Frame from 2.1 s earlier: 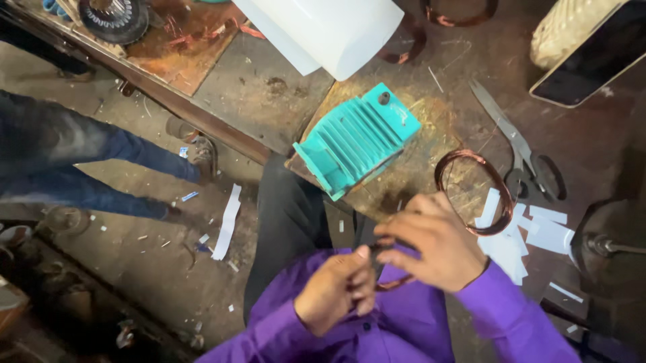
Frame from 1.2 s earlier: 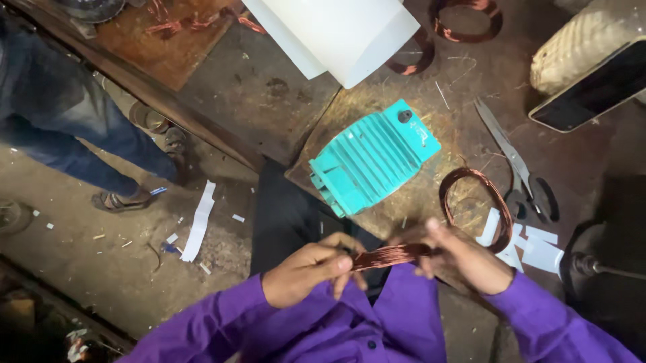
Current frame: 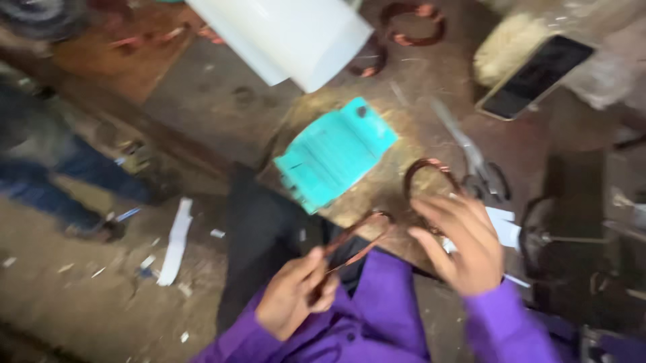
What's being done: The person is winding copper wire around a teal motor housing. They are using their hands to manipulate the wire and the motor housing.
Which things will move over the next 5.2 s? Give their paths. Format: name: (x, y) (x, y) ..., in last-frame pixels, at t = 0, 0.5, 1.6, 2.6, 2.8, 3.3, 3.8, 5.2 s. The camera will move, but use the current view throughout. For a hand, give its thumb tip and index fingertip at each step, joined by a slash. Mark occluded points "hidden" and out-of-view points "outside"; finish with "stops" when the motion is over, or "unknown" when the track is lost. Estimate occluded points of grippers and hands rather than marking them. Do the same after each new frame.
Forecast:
teal motor housing: (333, 154) (333, 154) (333, 154) (333, 154) (333, 154) (333, 154) (333, 154) (359, 177)
copper wire coil: (351, 245) (396, 256) (386, 280) (372, 305) (380, 304) (357, 278) (362, 272) (344, 204)
left hand: (319, 251)/(321, 287) (355, 270)/(358, 305) (358, 273)/(344, 305) (344, 289)/(316, 316) (337, 286)/(323, 314) (341, 259)/(327, 279) (359, 291)/(359, 280) (304, 160)/(311, 160)
right hand: (430, 215)/(434, 207) (411, 302)/(409, 294) (395, 307)/(397, 295) (411, 317)/(414, 294) (423, 316)/(428, 291) (382, 301)/(390, 291) (378, 301)/(384, 288) (358, 222)/(362, 213)

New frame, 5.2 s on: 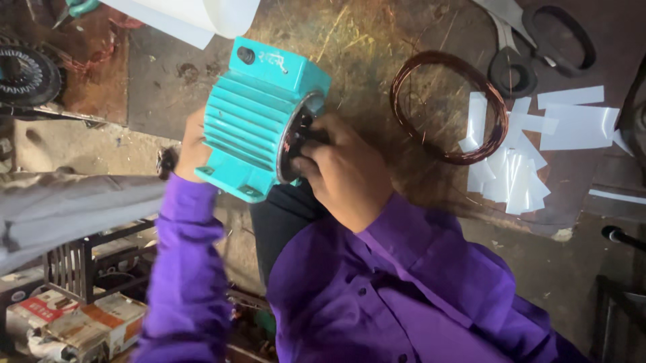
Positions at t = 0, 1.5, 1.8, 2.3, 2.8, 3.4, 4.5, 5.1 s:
teal motor housing: (257, 119) (273, 133) (268, 130) (263, 127) (243, 125) (273, 119) stops
copper wire coil: (301, 141) (317, 149) (321, 146) (309, 145) (293, 155) (311, 152) stops
white insulation paper strip: hidden hidden hidden hidden hidden (544, 219) (411, 239) (393, 235)
left hand: (225, 125)/(242, 116) (239, 150)/(260, 129) (239, 142)/(255, 127) (233, 143)/(246, 131) (190, 126)/(196, 105) (284, 213)/(274, 208) (400, 260)/(392, 240) (403, 241)/(397, 239)
right hand: (298, 164)/(301, 149) (311, 166)/(317, 156) (309, 164)/(315, 155) (301, 161)/(306, 153) (324, 214)/(325, 199) (521, 243)/(562, 208) (416, 246)/(416, 232) (402, 246)/(405, 232)

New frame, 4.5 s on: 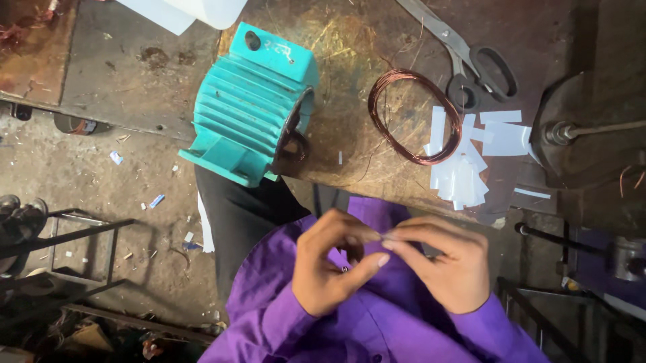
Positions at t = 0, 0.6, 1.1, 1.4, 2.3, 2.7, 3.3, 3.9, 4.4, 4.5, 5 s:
teal motor housing: (250, 106) (250, 106) (250, 106) (250, 106) (235, 113) (245, 121) (245, 107) (250, 107) (260, 100) (261, 101) (264, 116)
copper wire coil: (294, 147) (294, 147) (294, 147) (294, 147) (294, 147) hidden hidden (313, 122) (323, 113) (325, 114) (332, 121)
white insulation paper strip: (385, 238) (369, 234) (378, 247) (344, 230) (283, 149) hidden hidden hidden hidden hidden hidden
left hand: (381, 254)/(373, 236) (378, 239)/(372, 238) (367, 257)/(359, 247) (336, 232)/(324, 226) (224, 143)/(215, 112) (231, 151)/(225, 113) (261, 165)/(235, 125) (228, 132)/(233, 110) (233, 118)/(227, 101) (230, 116)/(225, 100) (239, 124)/(223, 114)
right hand: (391, 243)/(394, 230) (385, 241)/(392, 226) (382, 254)/(384, 245) (352, 239)/(346, 229) (282, 155)/(286, 147) (285, 155)/(290, 151) (306, 151)/(302, 134) (304, 122)/(321, 110) (312, 122)/(334, 105) (319, 124)/(340, 106) (318, 124)/(341, 117)

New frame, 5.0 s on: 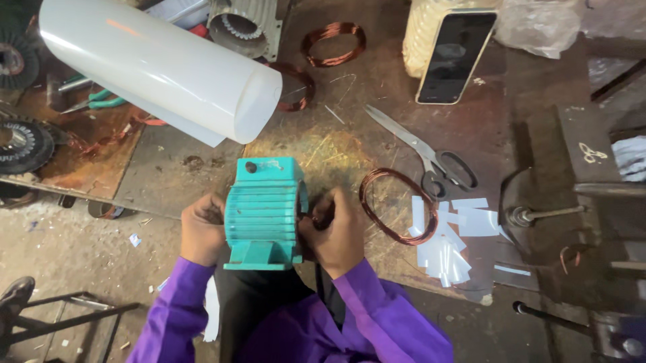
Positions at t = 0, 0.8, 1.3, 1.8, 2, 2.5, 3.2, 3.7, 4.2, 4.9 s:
teal motor housing: (263, 213) (261, 211) (270, 205) (274, 203) (267, 188) (258, 186) (257, 189) (259, 193) (275, 192) (300, 167)
copper wire coil: (318, 215) (315, 215) (314, 216) (319, 205) (315, 194) (291, 202) (287, 202) (295, 204) hidden hidden
left hand: (243, 219)/(231, 211) (237, 226)/(227, 215) (257, 213)/(259, 196) (251, 211)/(251, 199) (242, 194)/(234, 190) (251, 181)/(242, 145) (241, 186)/(237, 173) (241, 194)/(233, 184) (241, 193)/(239, 187) (251, 183)/(252, 172)
right hand: (305, 217)/(322, 212) (304, 219)/(312, 207) (305, 223)/(294, 207) (312, 212)/(310, 200) (308, 200)/(317, 189) (292, 179)/(295, 175) (294, 187)/(292, 182) (297, 181)/(286, 152) (302, 179)/(288, 153) (334, 149)/(319, 117)

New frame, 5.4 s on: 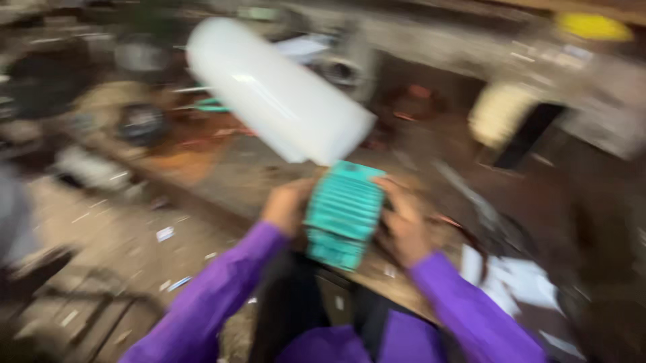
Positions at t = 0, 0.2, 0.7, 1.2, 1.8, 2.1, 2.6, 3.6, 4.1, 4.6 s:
teal motor housing: (343, 214) (341, 209) (343, 210) (347, 209) (341, 207) (337, 203) (341, 197) (340, 197) (326, 191) (345, 206)
copper wire coil: hidden hidden hidden hidden hidden hidden (364, 222) (358, 219) (341, 217) (380, 225)
left hand: (318, 208)/(325, 183) (316, 217)/(321, 197) (321, 208)/(326, 189) (326, 213)/(331, 199) (323, 206)/(325, 191) (320, 197)/(321, 181) (322, 191)/(320, 184) (327, 195)/(326, 184) (298, 186)/(289, 170) (295, 247)/(294, 239)
right hand: (376, 221)/(374, 205) (382, 217)/(379, 197) (384, 213)/(381, 198) (370, 218)/(363, 196) (373, 206)/(374, 178) (375, 202)/(373, 178) (374, 203)/(375, 189) (370, 202)/(371, 180) (368, 201)/(368, 182) (516, 327)/(526, 311)

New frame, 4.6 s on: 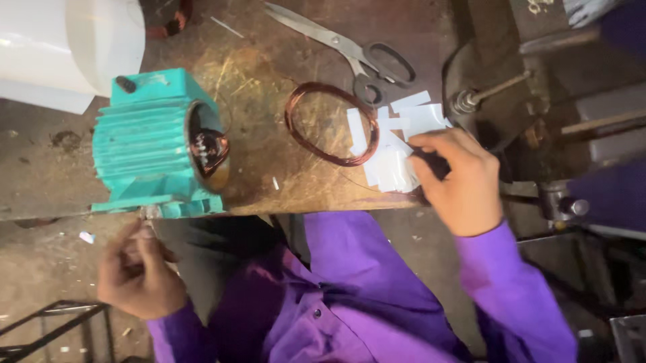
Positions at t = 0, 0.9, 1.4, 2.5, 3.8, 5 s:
white insulation paper strip: hidden hidden (388, 147) (303, 216) (211, 139) hidden
left hand: (144, 230)/(138, 223) (253, 235)/(247, 229) (274, 237)/(267, 228) (304, 223)/(305, 220) (24, 230)/(39, 223) (130, 121)/(126, 109)
right hand: (409, 161)/(411, 139) (373, 164)/(384, 113) (390, 146)/(398, 108) (317, 219)/(305, 199) (209, 146)/(211, 137) (192, 136)/(197, 127)

